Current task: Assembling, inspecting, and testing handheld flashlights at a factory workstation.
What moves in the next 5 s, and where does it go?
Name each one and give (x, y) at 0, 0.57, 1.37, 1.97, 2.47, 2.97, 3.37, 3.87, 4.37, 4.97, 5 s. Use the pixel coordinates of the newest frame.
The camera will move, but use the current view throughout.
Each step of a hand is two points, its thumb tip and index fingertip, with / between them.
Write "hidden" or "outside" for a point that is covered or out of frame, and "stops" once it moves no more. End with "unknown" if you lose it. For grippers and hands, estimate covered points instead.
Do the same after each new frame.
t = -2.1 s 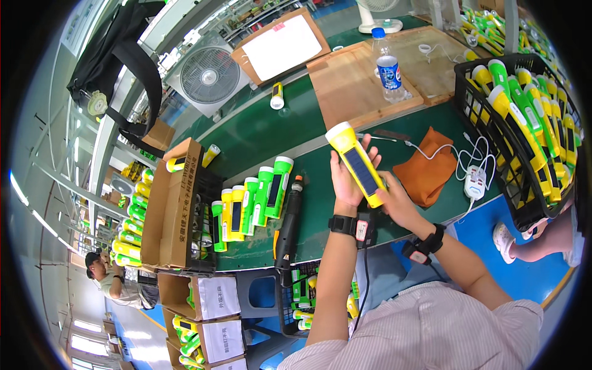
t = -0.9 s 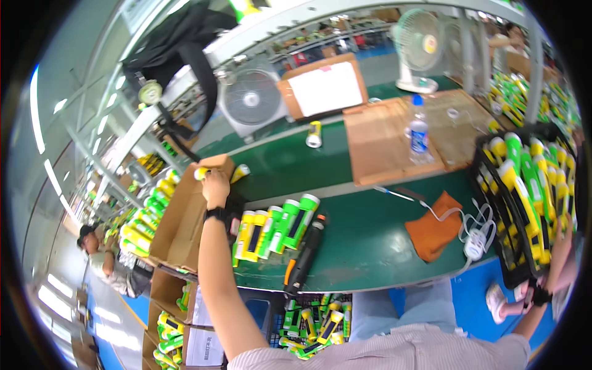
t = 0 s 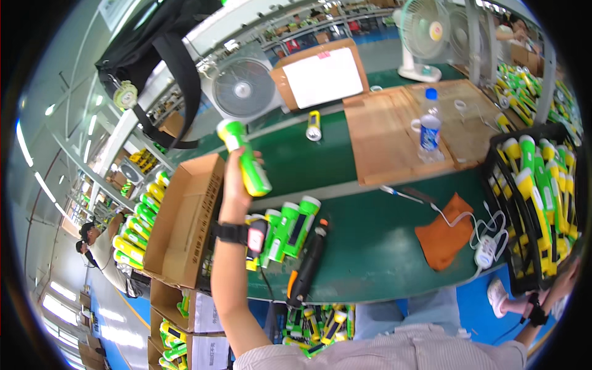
yellow and green solar flashlight: (244, 158) (400, 224) (392, 224) (406, 237) (393, 225) (395, 219) (398, 222) (396, 224) (404, 213) (399, 218) (401, 218)
white charging cable: (462, 216) (462, 216) (462, 216) (462, 216) (462, 216) (462, 216) (462, 216) (469, 228) (462, 230) (460, 223) (460, 223)
left hand: (244, 149)/(250, 152) (399, 205)/(404, 206) (390, 203)/(397, 207) (395, 211)/(419, 220) (390, 203)/(397, 207) (392, 197)/(394, 195) (403, 208)/(402, 205) (398, 206)/(398, 205) (408, 215)/(393, 192) (409, 220)/(391, 194) (411, 221)/(393, 194)

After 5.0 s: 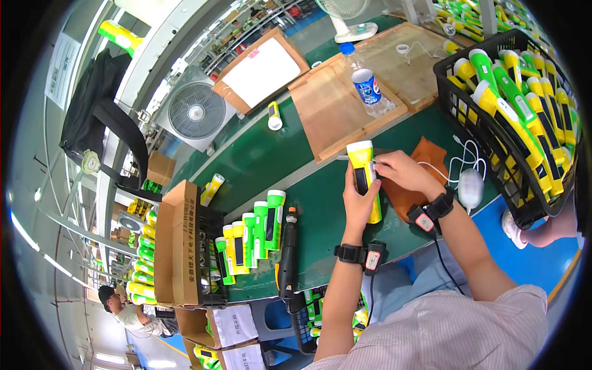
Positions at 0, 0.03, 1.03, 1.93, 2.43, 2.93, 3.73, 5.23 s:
yellow and green solar flashlight: (364, 181) (366, 181) (347, 192) (389, 251) (418, 272) (430, 292) (412, 302) (444, 281)
white charging cable: (433, 167) (434, 167) (432, 157) stops
left hand: (375, 180)/(349, 160) (378, 181)/(351, 159) (348, 181)/(345, 171) (404, 240)/(396, 220) (425, 283)/(414, 260) (430, 286)/(425, 264) (421, 298)/(424, 288) (446, 288)/(445, 269)
right hand: (375, 167)/(381, 168) (376, 167)/(381, 169) (371, 171)/(369, 171) (421, 243)/(427, 238) (427, 272)/(421, 276) (433, 275)/(439, 283) (429, 302)/(442, 303) (447, 265)/(451, 276)

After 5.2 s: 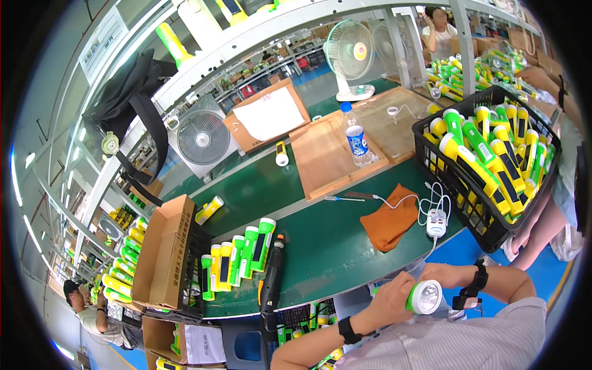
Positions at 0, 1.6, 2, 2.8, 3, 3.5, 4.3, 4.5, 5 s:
yellow and green solar flashlight: (415, 296) (366, 249) (371, 238) (426, 243) (470, 203) hidden hidden hidden hidden
yellow and green solar flashlight: (281, 154) (281, 154) (281, 154) (281, 154) (281, 154) (281, 154) (282, 151) (295, 190) (354, 230)
thin metal pick tool: hidden (407, 274) (404, 237) hidden hidden hidden hidden hidden (379, 228)
left hand: (418, 302)/(415, 283) (349, 242)/(365, 228) (359, 236)/(356, 224) (391, 264)/(371, 230) (367, 255)/(365, 246) (324, 182)/(318, 179) (284, 149)/(266, 145) (265, 174)/(284, 170) (351, 220)/(350, 216)
right hand: (417, 281)/(421, 293) (380, 289)/(394, 268) (399, 260)/(406, 257) (407, 271)/(426, 260) (467, 240)/(488, 218) (532, 183)/(536, 171) (539, 192)/(538, 183) (540, 194)/(538, 190) (362, 258)/(372, 240)

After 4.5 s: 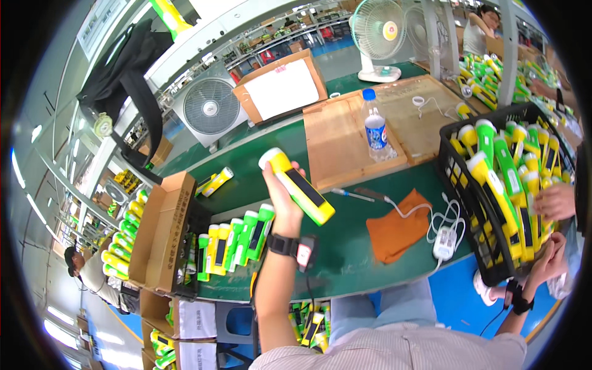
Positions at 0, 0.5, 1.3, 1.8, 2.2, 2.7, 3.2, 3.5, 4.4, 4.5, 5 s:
yellow and green solar flashlight: (297, 187) (357, 232) (354, 235) (350, 238) (352, 233) (356, 240) (359, 231) (359, 229) (335, 228) (333, 230) (336, 225)
white charging cable: (418, 207) (418, 207) (418, 207) (418, 207) (418, 207) (438, 216) (438, 218) (437, 216) (410, 207) (418, 204) (418, 204)
thin metal pick tool: hidden (383, 239) (373, 262) (385, 293) hidden hidden hidden (379, 216) hidden hidden hidden
left hand: (265, 163)/(287, 160) (355, 224)/(355, 217) (349, 217)/(352, 218) (343, 220)/(346, 220) (344, 218)/(348, 216) (353, 227)/(355, 221) (371, 235)/(342, 207) (372, 238)/(347, 207) (324, 225)/(340, 215) (321, 226)/(339, 218) (325, 223)/(337, 208)
right hand: (552, 244)/(552, 238) (360, 268)/(374, 249) (359, 268)/(360, 249) (372, 296)/(373, 293) (384, 292)/(384, 290) (383, 203)/(390, 198) (370, 222)/(374, 223) (372, 219)/(377, 219) (405, 192)/(414, 193) (381, 237)/(399, 237) (349, 265)/(345, 252)

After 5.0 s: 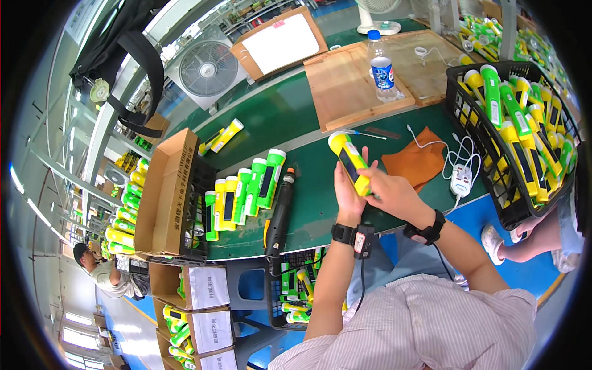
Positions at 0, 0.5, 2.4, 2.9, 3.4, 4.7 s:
yellow and green solar flashlight: (227, 135) (227, 135) (227, 135) (229, 148) (300, 115) (360, 185)
left hand: (340, 161)/(351, 146) (359, 163)/(337, 149) (297, 132)/(298, 131) (227, 149)/(224, 148) (306, 117)/(307, 111) (353, 161)/(358, 162)
right hand: (368, 203)/(364, 186) (375, 202)/(388, 187) unknown

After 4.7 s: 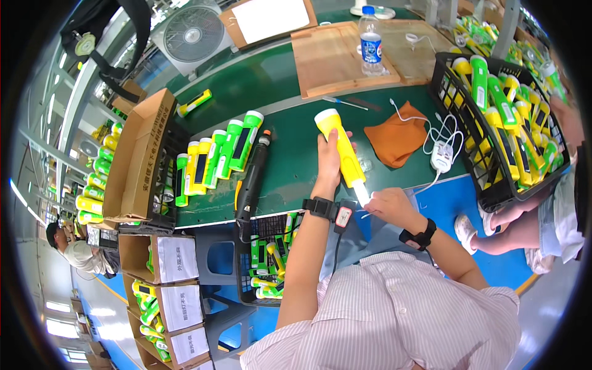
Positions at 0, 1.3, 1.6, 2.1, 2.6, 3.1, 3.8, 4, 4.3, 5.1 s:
yellow and green solar flashlight: (341, 148) (341, 151) (346, 149) (352, 147) (359, 145) (358, 147) (333, 136) (329, 135) (334, 138) (320, 140)
white charging cable: (417, 117) (417, 117) (417, 117) (438, 134) (427, 143) (422, 141) (419, 121) stops
left hand: (333, 130)/(339, 133) (332, 135)/(337, 138) (338, 136)/(339, 138) (345, 147)/(342, 130) (362, 154)/(338, 127) (360, 154)/(332, 125) (312, 134)/(332, 125) (311, 134)/(330, 124) (325, 136)/(335, 132) (323, 143)/(321, 132)
right hand: (370, 212)/(372, 210) (368, 138)/(369, 130) (375, 124)/(378, 117) (371, 122)/(368, 117) (363, 133)/(366, 132) (366, 136)/(365, 134) (366, 176)/(350, 172) (354, 186)/(340, 180) (366, 169)/(365, 167) (382, 136)/(379, 131)

